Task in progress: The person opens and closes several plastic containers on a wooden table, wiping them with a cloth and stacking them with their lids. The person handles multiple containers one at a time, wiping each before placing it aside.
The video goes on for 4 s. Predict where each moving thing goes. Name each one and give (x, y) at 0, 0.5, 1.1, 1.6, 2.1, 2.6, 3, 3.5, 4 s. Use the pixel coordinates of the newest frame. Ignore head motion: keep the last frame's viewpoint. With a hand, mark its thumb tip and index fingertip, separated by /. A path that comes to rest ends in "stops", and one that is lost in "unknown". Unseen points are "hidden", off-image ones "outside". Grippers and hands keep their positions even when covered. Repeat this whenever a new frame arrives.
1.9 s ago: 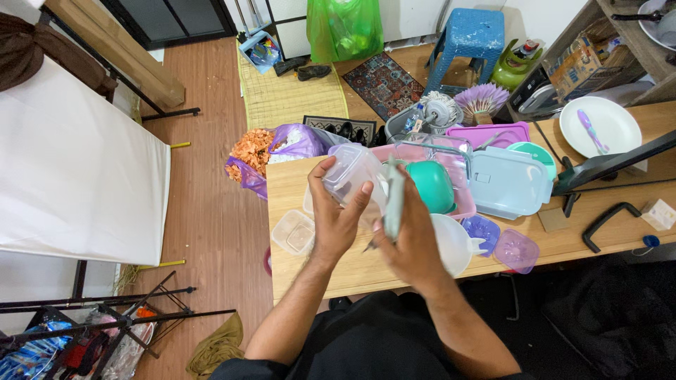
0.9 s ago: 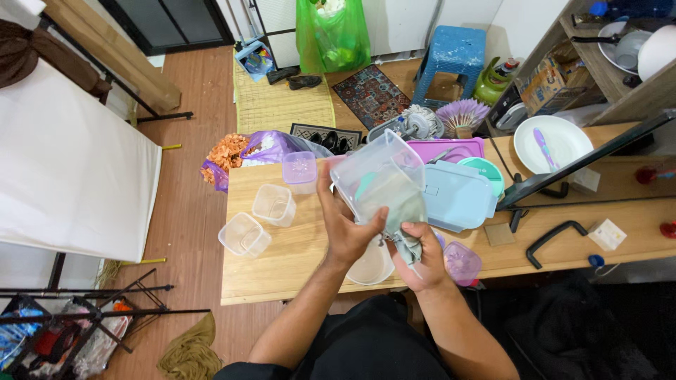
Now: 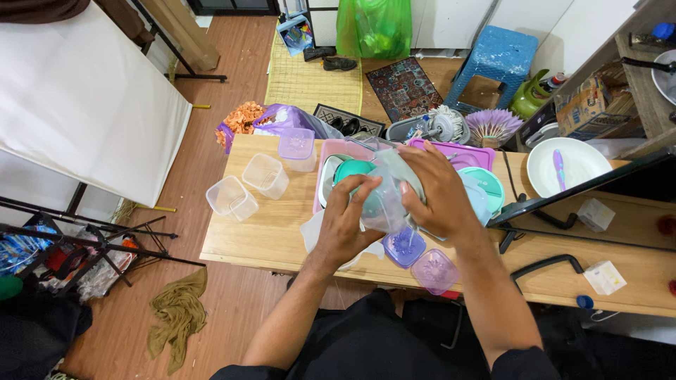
tall clear plastic container: (384, 198) (375, 172) (356, 168) (349, 181) (333, 147) (334, 160) (327, 147) stops
grey-green wiping cloth: (402, 172) (396, 200) (386, 175) (376, 160) (362, 182) (363, 141) (348, 187) (358, 147) (300, 162)
left hand: (388, 230)/(378, 179) (373, 193)/(358, 171) (350, 190)/(352, 165) (344, 189)/(325, 151) (321, 152)/(293, 126) (341, 182)/(303, 132) (309, 155)/(299, 127) (321, 163)/(309, 139) (285, 147)/(318, 145)
right hand: (404, 187)/(397, 158) (385, 216)/(416, 172) (364, 201)/(377, 166) (376, 172)/(364, 164) (356, 196)/(350, 172) (371, 148)/(356, 140) (361, 182)/(348, 161) (335, 173)/(370, 138) (298, 198)/(299, 162)

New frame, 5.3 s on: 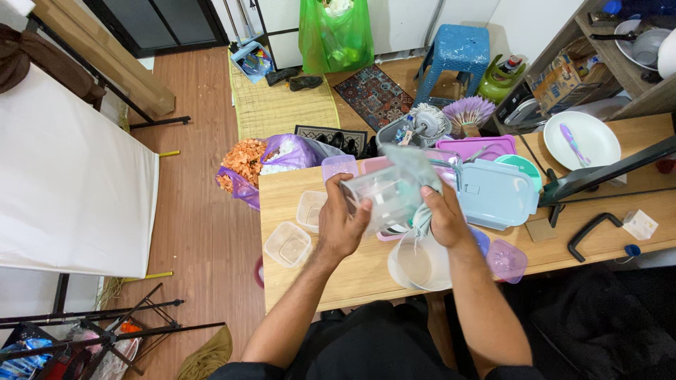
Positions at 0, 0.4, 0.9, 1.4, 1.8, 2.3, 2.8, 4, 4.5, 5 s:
tall clear plastic container: (380, 199) (389, 189) (408, 184) (443, 199) (436, 174) (449, 185) (443, 198) (437, 179) (425, 160) (450, 166)
grey-green wiping cloth: (415, 177) (428, 186) (441, 200) (461, 179) (473, 176) (473, 177) (470, 173) (438, 147) (455, 173) (485, 168)
left hand: (369, 199)/(347, 177) (367, 199)/(359, 184) (414, 204)/(384, 159) (442, 227)/(430, 171) (449, 206)/(406, 152) (430, 190)/(417, 162) (438, 205)/(412, 156) (441, 206)/(431, 175) (443, 198)/(429, 172) (436, 192)/(427, 172)
right hand: (424, 188)/(408, 171) (417, 206)/(399, 189) (420, 221)/(419, 200) (479, 205)/(460, 168) (476, 195)/(454, 171) (457, 221)/(465, 171) (485, 173)/(454, 173) (459, 173)/(441, 137) (456, 195)/(448, 154) (463, 192)/(469, 157)

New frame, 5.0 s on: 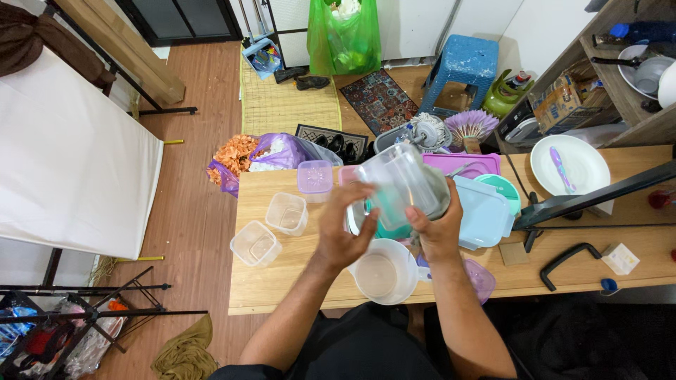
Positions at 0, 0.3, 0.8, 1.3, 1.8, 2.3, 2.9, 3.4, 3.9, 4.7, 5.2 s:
tall clear plastic container: (398, 185) (393, 212) (364, 206) (368, 203) (383, 183) (394, 201) (396, 196) (415, 202) (426, 194) (412, 207) (393, 208)
grey-green wiping cloth: (434, 190) (423, 205) (382, 193) (420, 188) (424, 192) (434, 180) (399, 170) (449, 174) (454, 182) (422, 189) (427, 199)
left hand: (380, 208)/(370, 188) (363, 198)/(370, 166) (373, 220)/(355, 171) (352, 220)/(334, 185) (375, 217)/(345, 191) (388, 236)/(357, 186) (406, 231)/(370, 185) (411, 241)/(374, 188) (415, 245)/(387, 182) (419, 242)/(385, 172) (392, 252)/(353, 175)
right hand: (407, 211)/(425, 177) (423, 229)/(414, 190) (390, 220)/(381, 182) (411, 208)/(415, 183) (409, 211)/(405, 188) (445, 182)/(430, 168) (396, 209)/(387, 183) (471, 177)/(441, 160) (419, 224)/(442, 185) (436, 226)/(423, 191) (428, 235)/(413, 191)

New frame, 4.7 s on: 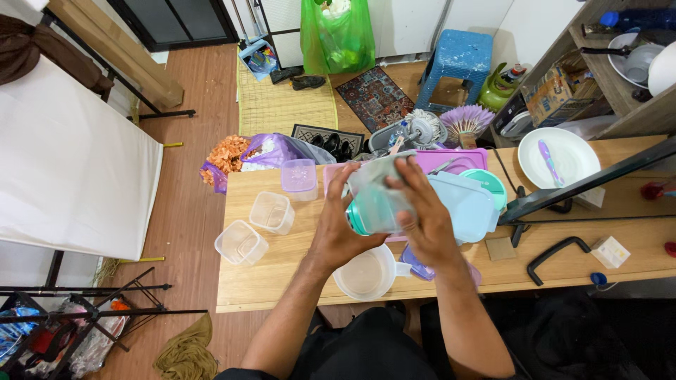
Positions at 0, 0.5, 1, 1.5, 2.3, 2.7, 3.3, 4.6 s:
tall clear plastic container: (380, 197) (364, 200) (317, 197) (314, 192) (351, 203) (374, 216) (373, 172) (381, 201)
grey-green wiping cloth: (389, 179) (396, 190) (333, 196) (340, 219) (381, 187) (405, 183) (407, 191) (386, 161)
left hand: (390, 233)/(353, 164) (364, 243)/(323, 167) (317, 204)/(298, 166) (279, 190)/(301, 167) (351, 236)/(334, 171) (366, 245)/(356, 184) (379, 199)/(333, 163) (381, 226)/(366, 170)
right hand: (400, 215)/(391, 182) (395, 225)/(385, 183) (330, 229)/(333, 197) (354, 214)/(334, 198) (386, 225)/(376, 194) (421, 196)/(402, 177) (403, 203)/(397, 180) (414, 179)/(394, 165)

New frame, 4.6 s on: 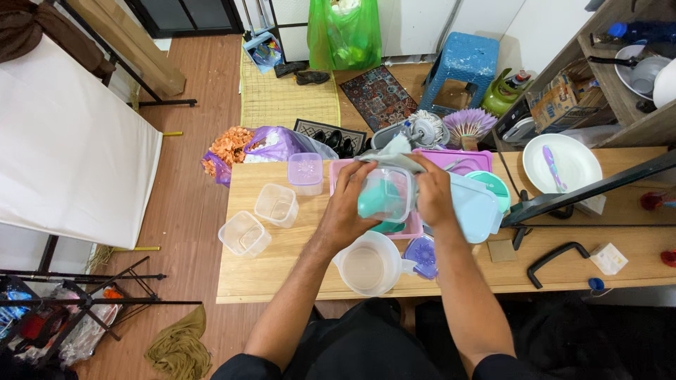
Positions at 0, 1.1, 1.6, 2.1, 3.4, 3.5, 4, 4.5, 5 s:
tall clear plastic container: (387, 195) (388, 193) (379, 163) (391, 191) (381, 187) (387, 185) (382, 185) (401, 200) (423, 161)
grey-green wiping cloth: (393, 156) (400, 157) (412, 190) (402, 157) (410, 164) (418, 155) (450, 159) (422, 161) (452, 193)
left hand: (386, 220)/(374, 163) (382, 224)/(367, 164) (381, 190)/(345, 154) (389, 222)/(368, 160) (385, 218)/(351, 157) (378, 220)/(343, 162) (381, 215)/(354, 166) (400, 226)/(394, 177) (428, 189)/(388, 150)
right hand: (420, 175)/(401, 160) (427, 172)/(408, 158) (405, 206)/(412, 175) (429, 165)/(410, 154) (413, 177)/(407, 167) (424, 174)/(415, 170) (442, 180)/(449, 161) (442, 192)/(425, 166) (478, 223)/(467, 198)

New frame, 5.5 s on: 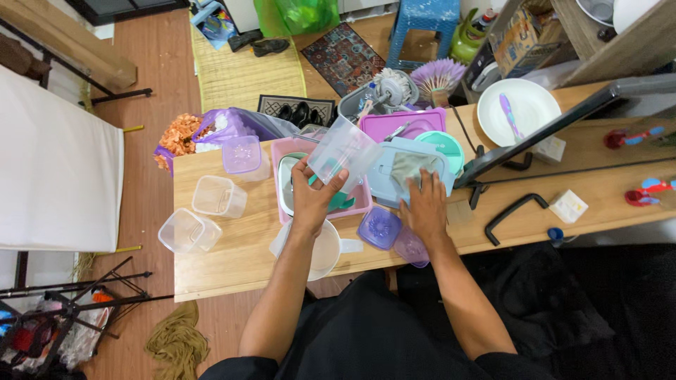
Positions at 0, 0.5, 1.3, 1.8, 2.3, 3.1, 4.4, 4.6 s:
tall clear plastic container: (344, 154) (343, 157) (345, 168) (321, 176) (265, 176) (214, 173) (232, 164) (243, 164)
blue-violet square lid: (379, 227) (372, 228) (373, 226) (383, 177) (301, 167) (248, 160) (241, 152) (252, 154)
left hand: (342, 176)/(315, 160) (342, 178)/(310, 160) (341, 187)/(315, 164) (310, 190)/(294, 150) (245, 193)/(236, 153) (201, 186)/(209, 154) (205, 169)/(219, 141) (222, 171)/(231, 145)
right hand: (402, 201)/(409, 178) (372, 251)/(376, 211) (371, 249)/(379, 203) (368, 218)/(379, 149) (288, 210)/(283, 135) (232, 206)/(227, 130) (236, 148)/(237, 129) (253, 142)/(247, 130)

